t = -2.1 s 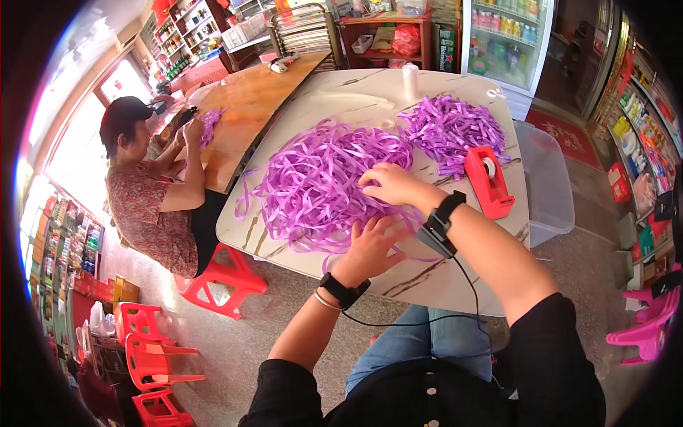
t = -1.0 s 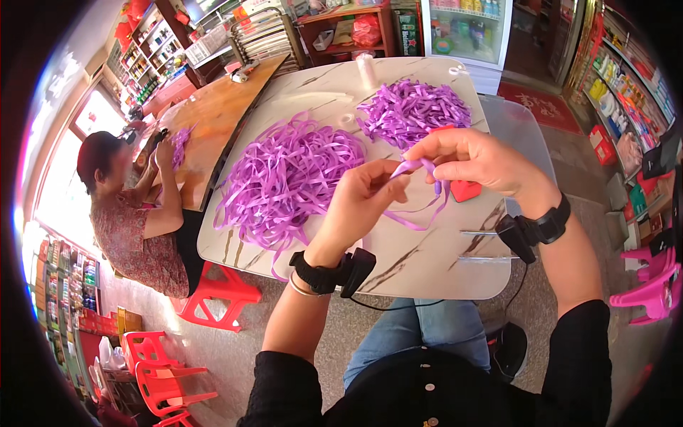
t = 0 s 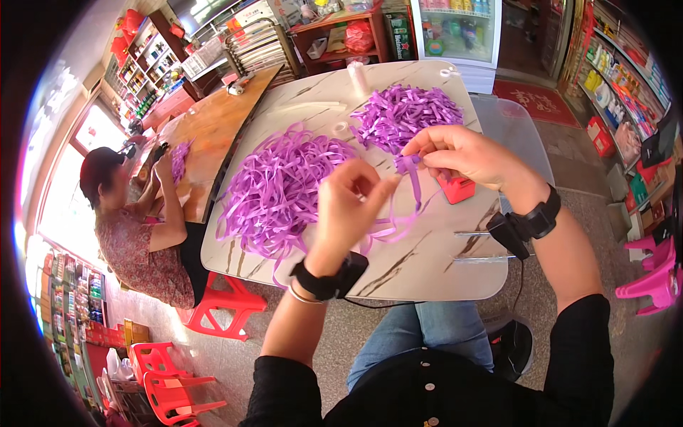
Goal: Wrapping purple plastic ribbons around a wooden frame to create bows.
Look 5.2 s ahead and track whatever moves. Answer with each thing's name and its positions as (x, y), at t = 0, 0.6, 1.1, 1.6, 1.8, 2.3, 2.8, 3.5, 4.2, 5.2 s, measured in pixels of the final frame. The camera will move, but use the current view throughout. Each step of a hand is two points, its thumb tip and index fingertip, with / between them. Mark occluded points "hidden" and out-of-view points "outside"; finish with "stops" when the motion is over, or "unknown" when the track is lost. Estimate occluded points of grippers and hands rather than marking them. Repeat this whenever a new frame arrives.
purple ribbon loop: (410, 171) (425, 116) (546, 173) (584, 258) (595, 262) (576, 264) (575, 262) (567, 269) (531, 234) (510, 251)
left hand: (388, 181)/(378, 183) (410, 245)/(415, 220) (458, 196)/(462, 184) (598, 232)/(596, 259) (596, 251)/(590, 267) (579, 246)/(570, 260) (566, 251)/(554, 260) (520, 236)/(510, 251) (510, 216)/(508, 215) (511, 234)/(506, 230)
right hand: (426, 163)/(407, 158) (445, 103)/(429, 93) (603, 155)/(581, 126) (616, 256)/(609, 235) (613, 260)/(604, 245) (590, 258)/(578, 268) (592, 261)/(589, 277) (611, 284)/(606, 290) (532, 242)/(525, 243) (511, 262)/(502, 263)

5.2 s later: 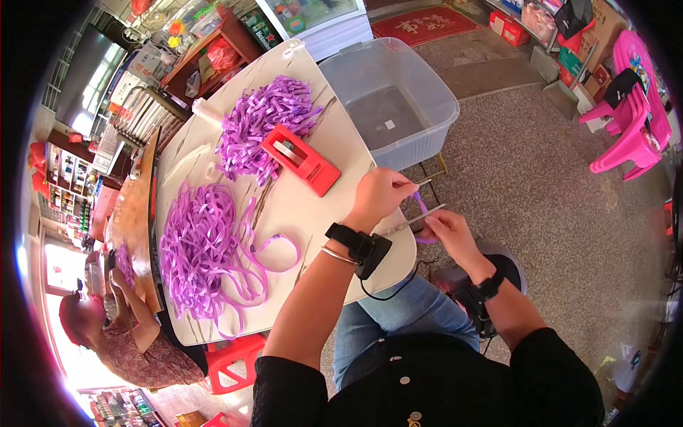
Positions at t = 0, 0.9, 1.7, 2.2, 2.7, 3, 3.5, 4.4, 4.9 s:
purple ribbon loop: (423, 207) (435, 249) (416, 206) (413, 212) (415, 211) (414, 209) (422, 214) (415, 205) (438, 247)
right hand: (429, 217)/(421, 222) (463, 316)/(455, 313) (415, 205)/(423, 197) (416, 203)/(415, 200) (426, 200)/(414, 202) (424, 201)/(415, 203) (437, 201)/(418, 202) (428, 208)/(420, 216) (466, 309)/(464, 313)

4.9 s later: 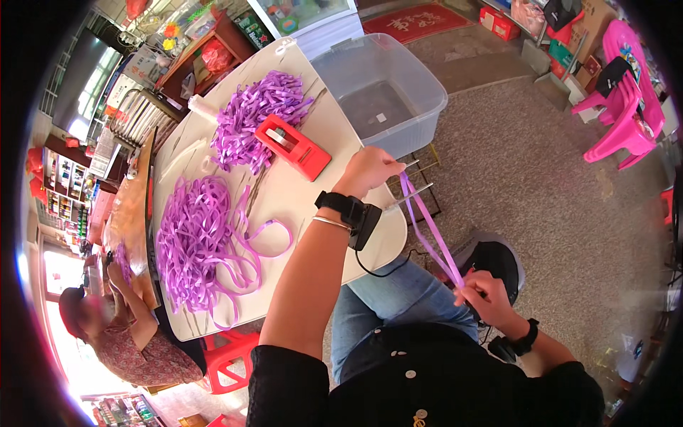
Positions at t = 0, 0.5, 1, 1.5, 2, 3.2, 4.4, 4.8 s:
purple ribbon loop: (431, 228) (438, 238) (441, 243) (456, 238) (385, 121) (425, 215) (410, 185) (412, 186)
right hand: (462, 291)/(461, 296) (472, 323)/(475, 322) (479, 323)/(475, 324) (510, 316)/(506, 313) (368, 55)/(352, 66) (457, 264)/(450, 268) (409, 172)/(402, 178) (421, 198)/(420, 199)

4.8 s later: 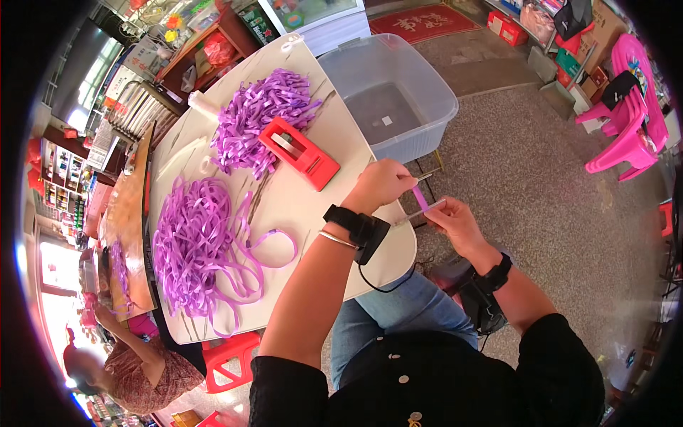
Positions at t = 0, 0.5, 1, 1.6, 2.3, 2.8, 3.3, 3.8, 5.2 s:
left hand: (412, 182)/(402, 186) (413, 215)/(432, 224) (402, 215)/(427, 222) (409, 218)/(426, 218) (416, 226)/(421, 247) (415, 228)/(421, 246) (419, 227)/(422, 232) (415, 230)/(431, 210) (418, 233)/(432, 216)
right hand: (429, 211)/(427, 212) (427, 215)/(424, 215) (436, 204)/(438, 218) (311, 143)/(323, 144) (328, 177)/(336, 179) (331, 179)/(336, 179) (338, 172)/(348, 173) (424, 195)/(433, 193) (420, 208)/(405, 203)

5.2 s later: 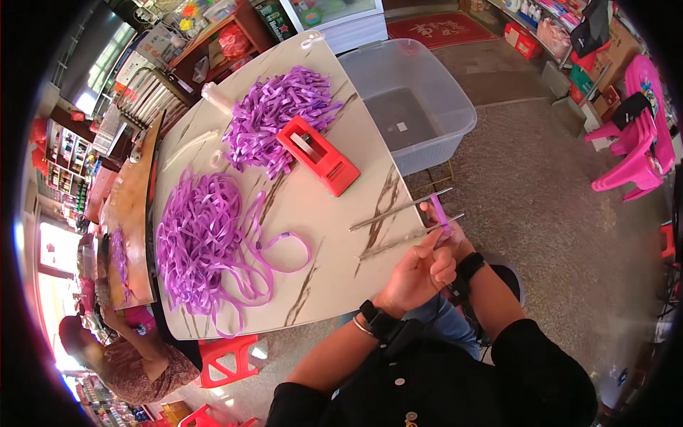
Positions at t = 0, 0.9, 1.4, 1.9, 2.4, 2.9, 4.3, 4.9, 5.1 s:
purple ribbon loop: (440, 211) (434, 212) (435, 212) (435, 213) (433, 213) (433, 212) (435, 211) (460, 197) (510, 190)
left hand: (431, 246)/(446, 230) (426, 248)/(445, 225) (426, 248)/(444, 226) (426, 249)/(444, 228) (425, 248)/(440, 226) (427, 249)/(445, 225) (428, 247)/(448, 225) (420, 241)/(444, 230) (395, 258)/(422, 247)
right hand: (430, 219)/(415, 214) (438, 201)/(440, 210) (443, 200)/(439, 212) (442, 202)/(443, 204) (436, 209)/(429, 216) (424, 212)/(413, 219) (433, 208)/(425, 213) (456, 183)/(455, 193) (508, 179)/(511, 189)

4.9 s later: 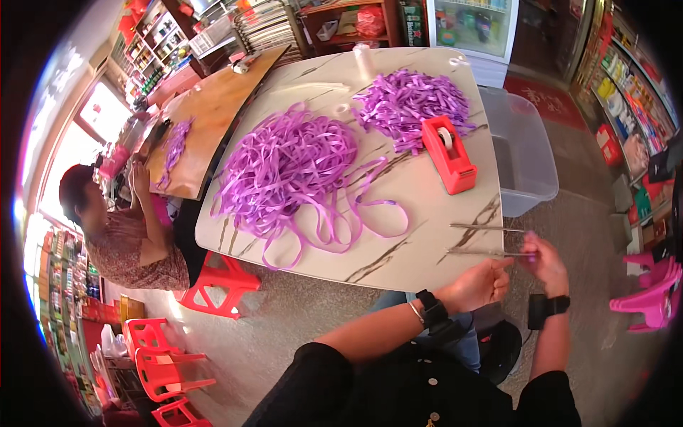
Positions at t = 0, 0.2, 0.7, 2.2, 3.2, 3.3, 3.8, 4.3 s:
purple ribbon loop: (531, 247) (568, 260) hidden hidden hidden hidden hidden hidden
purple ribbon loop: (376, 211) (376, 211) (374, 208) (518, 252) (534, 282) (532, 277) (557, 284) (579, 253)
left hand: (499, 262)/(517, 263) (483, 264)/(503, 265) (406, 255)/(400, 239) (485, 246)/(487, 215) (502, 252)/(531, 255) (507, 252)/(535, 249) (563, 267)/(547, 290) (524, 195)/(513, 220)
right hand: (535, 234)/(529, 242) (570, 251)/(568, 259) (443, 140)/(436, 142) (542, 224)/(539, 218) (559, 274)/(539, 294) (554, 280)/(545, 289) (571, 287)/(565, 290) (626, 287)/(621, 293)

